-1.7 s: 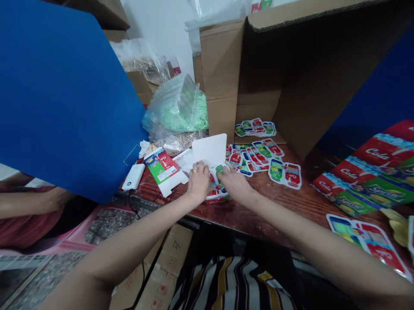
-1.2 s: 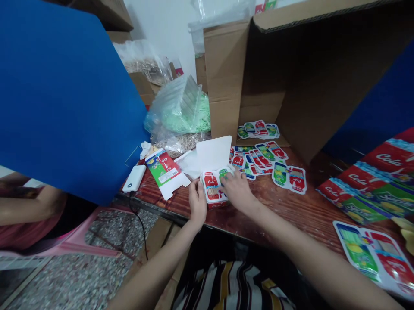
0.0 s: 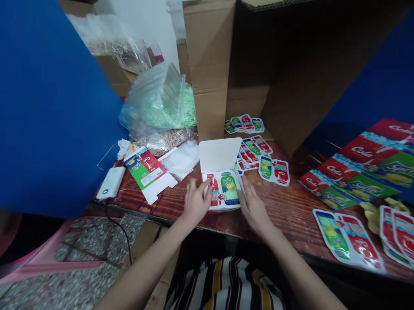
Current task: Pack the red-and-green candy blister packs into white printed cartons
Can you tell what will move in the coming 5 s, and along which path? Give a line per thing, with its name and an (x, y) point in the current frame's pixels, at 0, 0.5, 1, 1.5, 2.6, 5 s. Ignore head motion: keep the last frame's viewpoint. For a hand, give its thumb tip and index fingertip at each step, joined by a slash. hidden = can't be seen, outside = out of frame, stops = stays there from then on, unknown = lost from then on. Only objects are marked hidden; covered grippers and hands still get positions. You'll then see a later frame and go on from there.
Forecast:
white printed Cola/Sprite carton: (222, 184) (221, 181) (222, 185) (225, 191) (219, 194) outside
left hand: (210, 189)/(210, 181) (230, 195)/(236, 187) (206, 180)/(201, 168) (204, 192)/(208, 184) (214, 214)/(215, 201) (277, 193)/(286, 193)
right hand: (239, 192)/(241, 176) (230, 202)/(230, 181) (232, 183)/(237, 161) (238, 190)/(228, 181) (235, 212)/(227, 196) outside

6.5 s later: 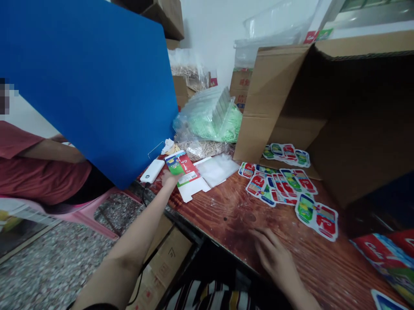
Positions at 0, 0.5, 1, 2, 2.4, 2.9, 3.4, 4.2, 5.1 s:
white printed Cola/Sprite folding carton: (185, 170) (190, 172) (203, 176) (314, 263) (324, 286) (330, 290) (322, 283) (308, 286) (322, 306)
right hand: (258, 242)/(249, 231) (224, 213)/(217, 203) (230, 204)/(222, 191) (335, 249)/(329, 248) (352, 308)/(363, 285) (320, 284)/(371, 278) (316, 271)/(318, 259) (298, 259)/(308, 238) (314, 274)/(298, 264)

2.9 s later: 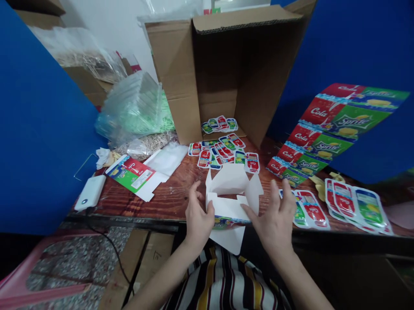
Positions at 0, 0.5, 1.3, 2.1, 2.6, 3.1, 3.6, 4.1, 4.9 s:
white printed Cola/Sprite folding carton: (231, 202) (232, 204) (230, 211) (231, 219) (231, 219) (232, 229) (227, 252) (229, 251) (211, 264)
left hand: (209, 200)/(201, 184) (221, 201)/(221, 188) (222, 209)/(222, 198) (212, 205)/(216, 202) (210, 205)/(211, 197) (212, 209)/(210, 197) (209, 218)/(211, 212) (188, 204)/(209, 207) (180, 219)/(193, 233)
right hand: (245, 203)/(263, 182) (242, 197)/(245, 188) (234, 196)/(238, 178) (237, 199)/(232, 199) (230, 205)/(223, 187) (238, 210)/(232, 195) (240, 206)/(232, 197) (234, 217)/(228, 215) (227, 228)/(220, 217)

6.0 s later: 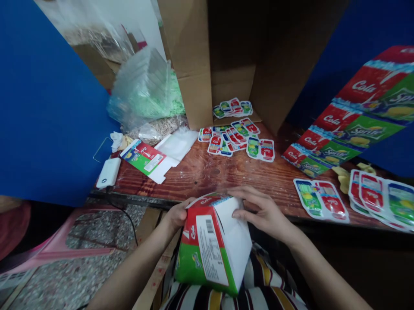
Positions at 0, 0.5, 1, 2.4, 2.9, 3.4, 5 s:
white printed Cola/Sprite folding carton: (215, 243) (174, 155) (165, 139) (160, 142) stops
bunch of red-and-green candy blister packs: (233, 108) (233, 108) (233, 108) (234, 106) (235, 103) (238, 127) (229, 159)
left hand: (182, 215)/(209, 211) (154, 165)/(161, 170) (152, 141)/(156, 144) (216, 150)/(215, 143) (219, 153)/(218, 144) (215, 149)/(216, 146) (206, 149)/(212, 149)
right hand: (235, 213)/(228, 194) (235, 183)/(230, 179) (234, 131)/(236, 125) (232, 117)/(226, 106) (226, 112)/(223, 108) (247, 135)/(230, 129) unknown

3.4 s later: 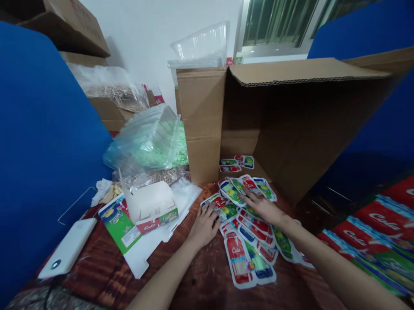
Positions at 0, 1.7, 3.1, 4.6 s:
bunch of red-and-green candy blister packs: (248, 191) (239, 238) (264, 265) hidden
handful of red-and-green candy blister packs: hidden hidden (232, 287) (235, 302)
left hand: (221, 221)/(222, 214) (209, 218)/(216, 217) (206, 284)/(203, 259) outside

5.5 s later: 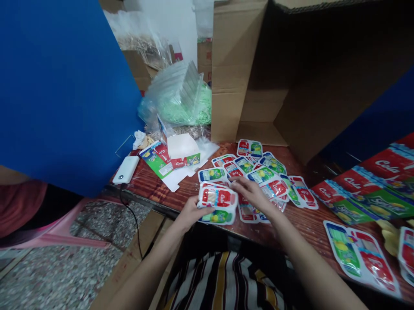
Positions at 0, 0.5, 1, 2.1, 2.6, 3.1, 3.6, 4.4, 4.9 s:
handful of red-and-green candy blister packs: (217, 204) (184, 194) (214, 207) (218, 204) stops
red-and-green candy blister pack: (213, 176) (213, 176) (215, 203) hidden hidden hidden hidden hidden hidden
red-and-green candy blister pack: (268, 183) (268, 183) (268, 183) (268, 183) (266, 184) (250, 178) (218, 204) stops
left hand: (215, 207)/(214, 200) (180, 190)/(180, 187) (206, 186)/(217, 194) (210, 187)/(217, 194) (217, 200)/(216, 198) (214, 192)/(216, 197) (218, 202)/(217, 199) stops
right hand: (233, 186)/(228, 181) (226, 183)/(218, 180) (223, 191)/(224, 194) (225, 186)/(223, 191) (261, 186)/(259, 169) (251, 175)/(252, 174) (234, 202)/(230, 197) (258, 157)/(262, 160) (243, 147)/(243, 147)

